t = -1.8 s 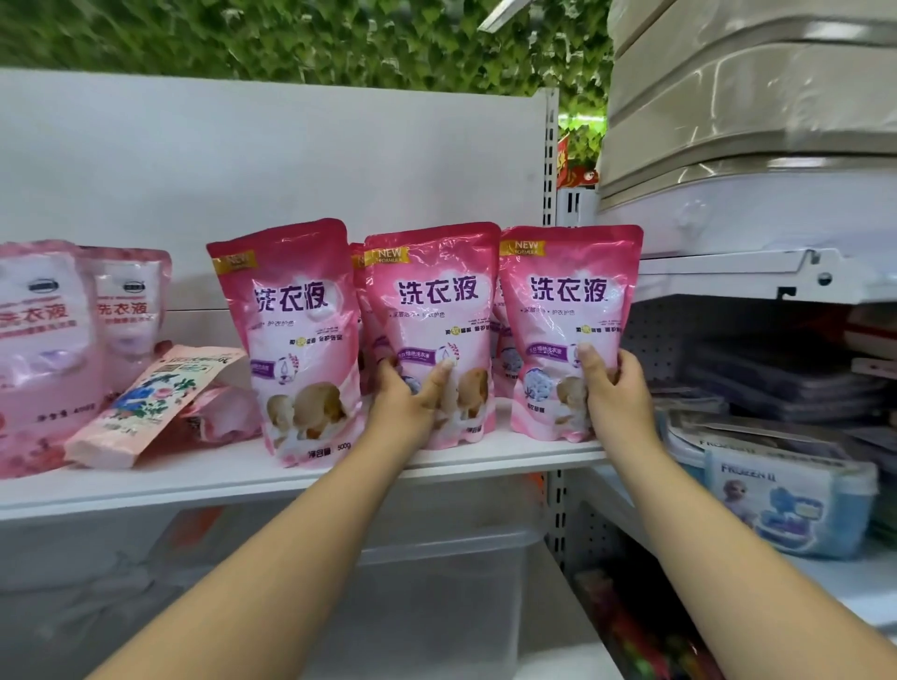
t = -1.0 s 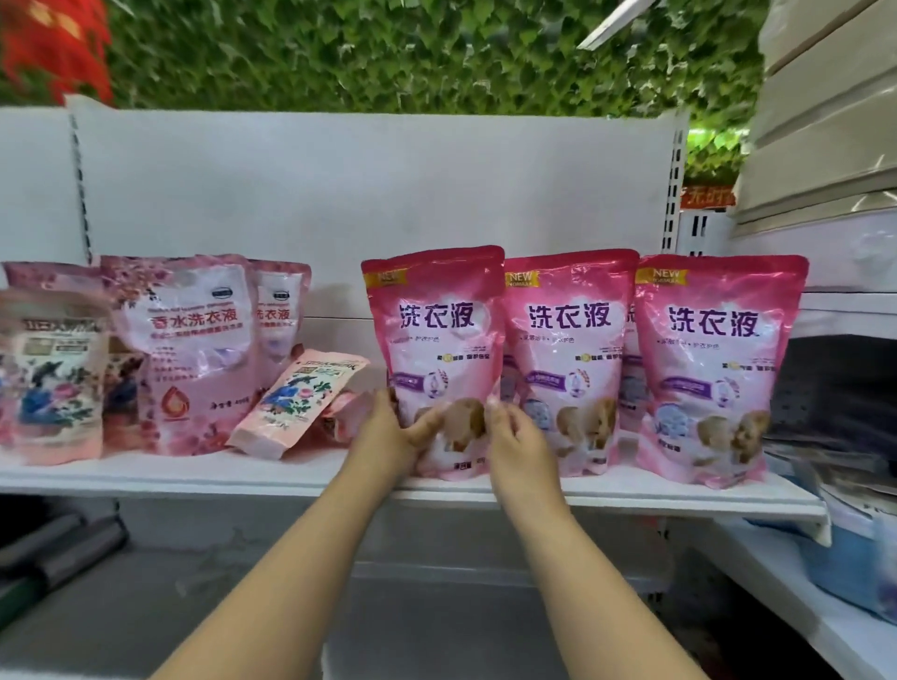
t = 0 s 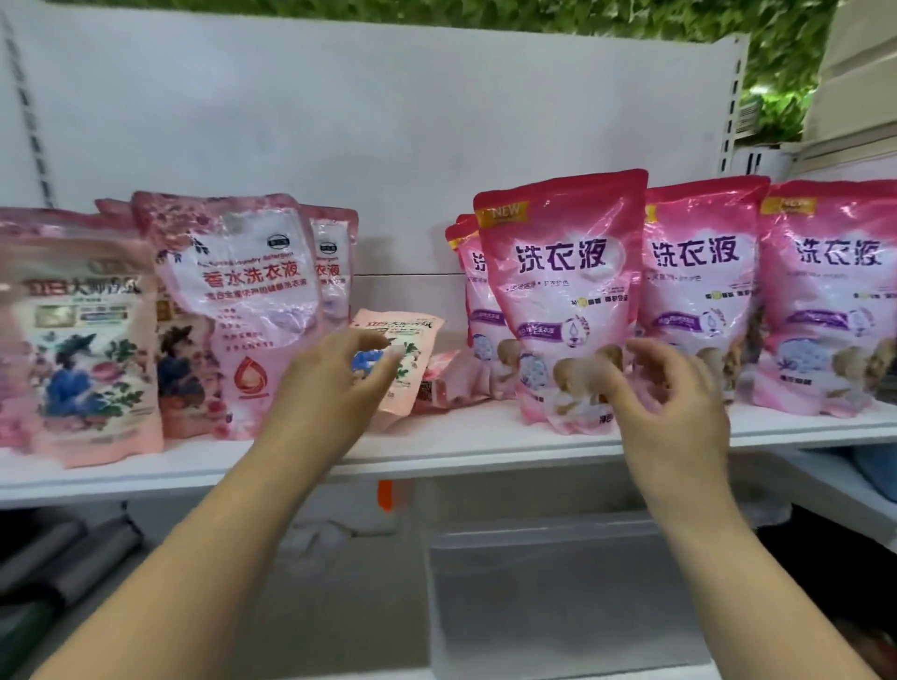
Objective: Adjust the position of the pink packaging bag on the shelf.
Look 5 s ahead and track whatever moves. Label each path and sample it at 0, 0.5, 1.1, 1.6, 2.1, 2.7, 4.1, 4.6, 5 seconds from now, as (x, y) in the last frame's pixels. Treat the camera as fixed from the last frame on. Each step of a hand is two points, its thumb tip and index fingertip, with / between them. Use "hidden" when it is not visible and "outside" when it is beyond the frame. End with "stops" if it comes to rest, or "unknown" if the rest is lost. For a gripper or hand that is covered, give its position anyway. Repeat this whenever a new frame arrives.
small peach floral pouch: (392, 358) (405, 386) (172, 346) (149, 340) (138, 342) (120, 350) stops
pink perfumed detergent pouch: (451, 379) (451, 379) (451, 379) (451, 379) (380, 378) (306, 510) (292, 462) (361, 317) (379, 320)
left hand: (402, 340)/(389, 326) (372, 413)/(365, 375) (164, 406)/(108, 389) (158, 394)/(82, 361) (152, 409)/(43, 338) (238, 491)/(344, 515) (242, 387)/(260, 415) (358, 385)/(336, 344) (349, 411)/(328, 351)
right hand: (597, 352)/(616, 327) (395, 369)/(389, 367) (172, 370)/(188, 351) (236, 345)/(260, 317) (339, 380)/(376, 363) (219, 626)/(258, 570) (272, 538)/(304, 474) (375, 334)/(393, 310) (360, 362)/(432, 293)

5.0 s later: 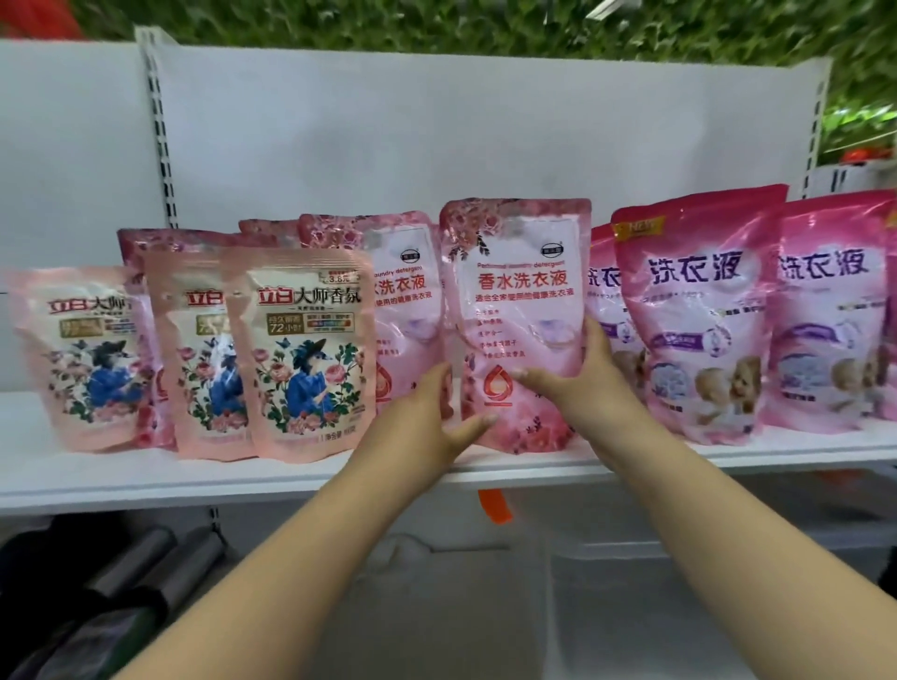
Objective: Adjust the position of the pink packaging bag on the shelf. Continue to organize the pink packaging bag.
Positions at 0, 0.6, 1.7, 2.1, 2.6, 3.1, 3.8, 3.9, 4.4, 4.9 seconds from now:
pink perfumed detergent pouch: (519, 325) (519, 314) (496, 307) (497, 295) (497, 295) (497, 295) (497, 295) (497, 295) (497, 295) hidden
pink perfumed detergent pouch: (399, 308) (399, 308) (399, 308) (398, 314) (479, 323) (504, 322) (515, 315) (515, 315) (527, 313) (496, 313)
pink perfumed detergent pouch: hidden hidden hidden hidden (397, 297) (397, 297) (414, 304) (410, 303) (429, 311) (418, 313)
left hand: (500, 412)/(462, 356) (477, 465)/(457, 446) (482, 456)/(458, 397) (485, 443)/(452, 398) (463, 391)/(409, 360) (511, 371)/(488, 350) (461, 325)/(379, 305) (453, 327)/(361, 318) (435, 341)/(423, 348) (429, 351)/(388, 348)
right hand: (505, 365)/(560, 301) (502, 386)/(578, 317) (476, 354)/(539, 312) (401, 327)/(399, 337) (501, 327)/(492, 316) (543, 317)/(546, 301) (522, 338)/(523, 325) (523, 337)/(526, 320) (537, 332)/(556, 322) (499, 341)/(499, 343)

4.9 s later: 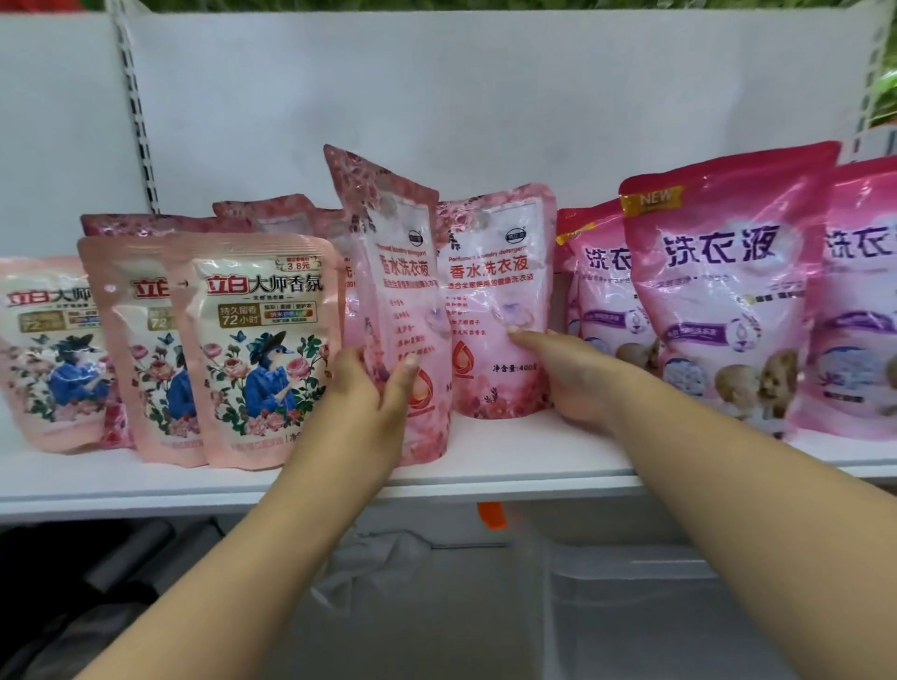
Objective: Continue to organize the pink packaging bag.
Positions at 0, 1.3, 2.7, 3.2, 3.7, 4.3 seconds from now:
small peach floral pouch: (259, 351) (259, 351) (259, 351) (202, 358) (48, 356) (98, 348)
small peach floral pouch: (143, 351) (143, 351) (143, 351) (97, 319) (43, 316) outside
small peach floral pouch: hidden hidden hidden (275, 309) (275, 309) (247, 340)
pink perfumed detergent pouch: (496, 301) hidden (442, 303) stops
pink perfumed detergent pouch: (397, 304) (493, 310) (571, 306) stops
left hand: (412, 347)/(372, 342) (512, 438)/(472, 359) (150, 354)/(99, 316) (169, 357)/(162, 341) (81, 382)/(32, 337) (80, 353)/(36, 316)
right hand: (500, 333)/(502, 334) (482, 389)/(514, 346) (287, 348)/(348, 325) (198, 338)/(229, 338) (82, 342)/(90, 351) (270, 336)/(272, 337)

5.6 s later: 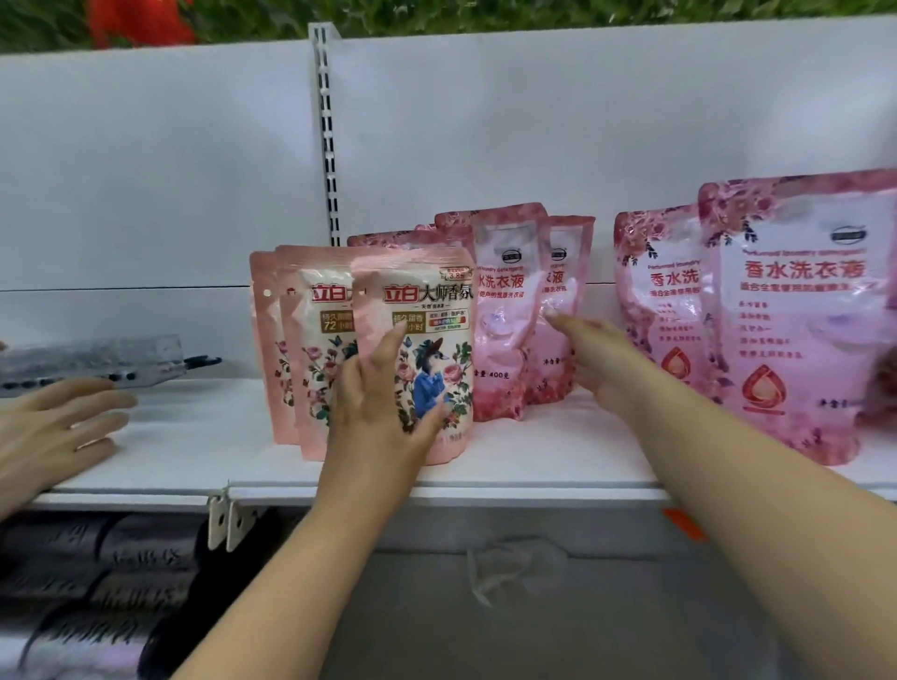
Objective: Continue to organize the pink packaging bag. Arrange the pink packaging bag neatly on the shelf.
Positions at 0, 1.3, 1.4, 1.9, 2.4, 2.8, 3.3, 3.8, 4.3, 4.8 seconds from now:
small peach floral pouch: (322, 351) (322, 351) (322, 351) (322, 351) (322, 351) (322, 351) (322, 351) (322, 351) (385, 337) (386, 341)
small peach floral pouch: (418, 356) (422, 351) (418, 350) (413, 352) (408, 356) (411, 356) (408, 355) (408, 354) (323, 332) (322, 355)
pink perfumed detergent pouch: (664, 301) (664, 301) (664, 301) (678, 298) (663, 283) (677, 300) stops
pink perfumed detergent pouch: (500, 308) (500, 308) (500, 308) (500, 308) (500, 308) (500, 313) (548, 310) (572, 309) (583, 300) (583, 300)
pink perfumed detergent pouch: (392, 241) (392, 241) (392, 241) (392, 241) (392, 241) (392, 241) (392, 241) (392, 241) (392, 241) (429, 314)
left hand: (450, 397)/(409, 308) (447, 400)/(416, 328) (445, 398)/(413, 326) (443, 398)/(413, 323) (442, 405)/(415, 330) (445, 405)/(417, 328) (442, 400)/(412, 327) (440, 396)/(407, 324) (373, 377)/(245, 291) (348, 390)/(275, 343)
right hand: (536, 304)/(555, 321) (548, 320)/(578, 332) (536, 320)/(566, 325) (593, 267)/(627, 227) (632, 286)/(677, 256) (493, 321)/(517, 306) (537, 349)/(566, 337) (547, 355)/(553, 338) (482, 334)/(520, 352) (424, 331)/(428, 313)

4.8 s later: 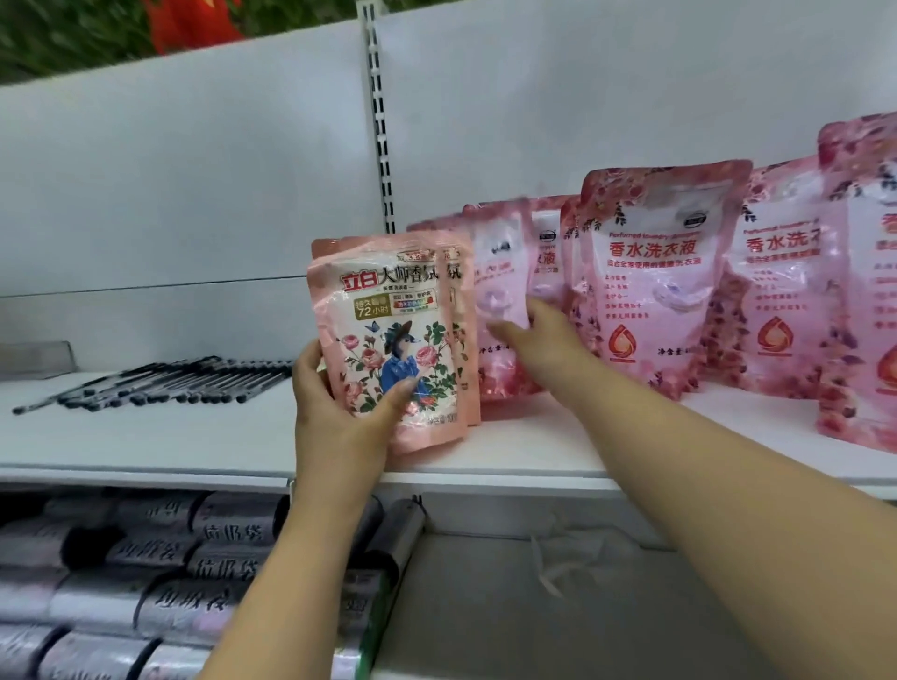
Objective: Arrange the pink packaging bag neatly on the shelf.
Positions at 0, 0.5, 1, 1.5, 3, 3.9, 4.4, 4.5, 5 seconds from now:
small peach floral pouch: (451, 329) (344, 330) (340, 323) (339, 324) (355, 323) (355, 323) (355, 323) (355, 323) (352, 296)
small peach floral pouch: (329, 323) (324, 317) (320, 310) (322, 303) (346, 311) (346, 311) (346, 311) (346, 311) hidden
small peach floral pouch: (388, 346) (417, 351) (414, 345) (421, 346) (432, 351) stops
pink perfumed detergent pouch: (498, 299) (661, 323) (692, 304) (693, 298) (680, 294) (648, 297) (651, 294) (658, 290) (664, 280)
pink perfumed detergent pouch: (549, 259) (549, 259) (549, 259) (549, 259) (549, 259) (549, 259) (549, 259) (549, 259) (544, 287)
left hand: (414, 381)/(341, 335) (468, 395)/(385, 349) (454, 403)/(375, 367) (468, 405)/(365, 336) (731, 411)/(639, 340) (673, 399)/(627, 343) (681, 391)/(633, 349) (682, 388)/(624, 323) (470, 360)/(338, 300)
right hand: (487, 318)/(489, 299) (682, 322)/(673, 314) (685, 387)/(680, 307) (675, 390)/(681, 308) (690, 349)/(706, 306) (645, 343)/(706, 305) (666, 358)/(700, 323) (678, 352)/(716, 304) (523, 318)/(539, 321)

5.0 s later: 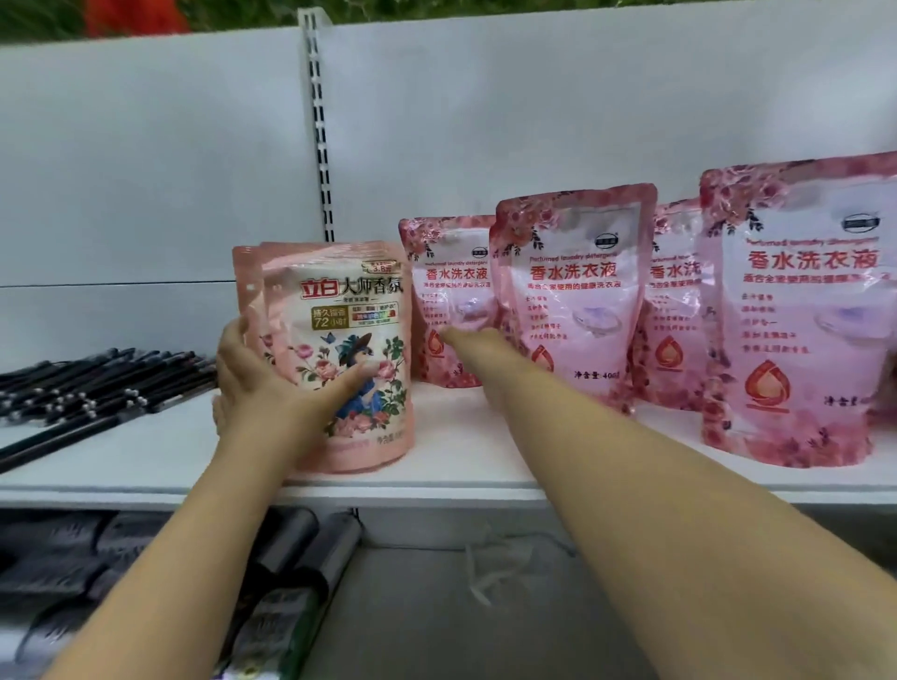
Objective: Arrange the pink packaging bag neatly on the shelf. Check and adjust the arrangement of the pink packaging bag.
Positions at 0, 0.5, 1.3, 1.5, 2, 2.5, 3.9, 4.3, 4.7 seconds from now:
small peach floral pouch: (259, 301) (264, 261) (253, 265) (246, 268) hidden hidden hidden hidden hidden
small peach floral pouch: hidden hidden hidden hidden (242, 357) (242, 357) (315, 331) (337, 326) (319, 316)
small peach floral pouch: (341, 356) (322, 355) (316, 353) (307, 356) (333, 355) (347, 355) (430, 337) (423, 334) (437, 319)
pink perfumed detergent pouch: (451, 300) (436, 298) (436, 301) (450, 302) (560, 308) (608, 305) (573, 289) stops
left hand: (377, 368)/(252, 305) (344, 354)/(276, 334) (338, 344)/(280, 345) (332, 343)/(279, 349) (372, 403)/(312, 341) (382, 411)/(347, 337) (330, 307)/(320, 326) (359, 305)/(338, 313) (346, 301)/(333, 304)
right hand: (442, 328)/(460, 331) (422, 321)/(453, 336) (414, 340)/(444, 331) (422, 354)/(447, 345) (553, 384)/(570, 346) (581, 406)/(605, 351) (426, 292)/(456, 294) (401, 294)/(439, 298) (422, 281)/(455, 277)

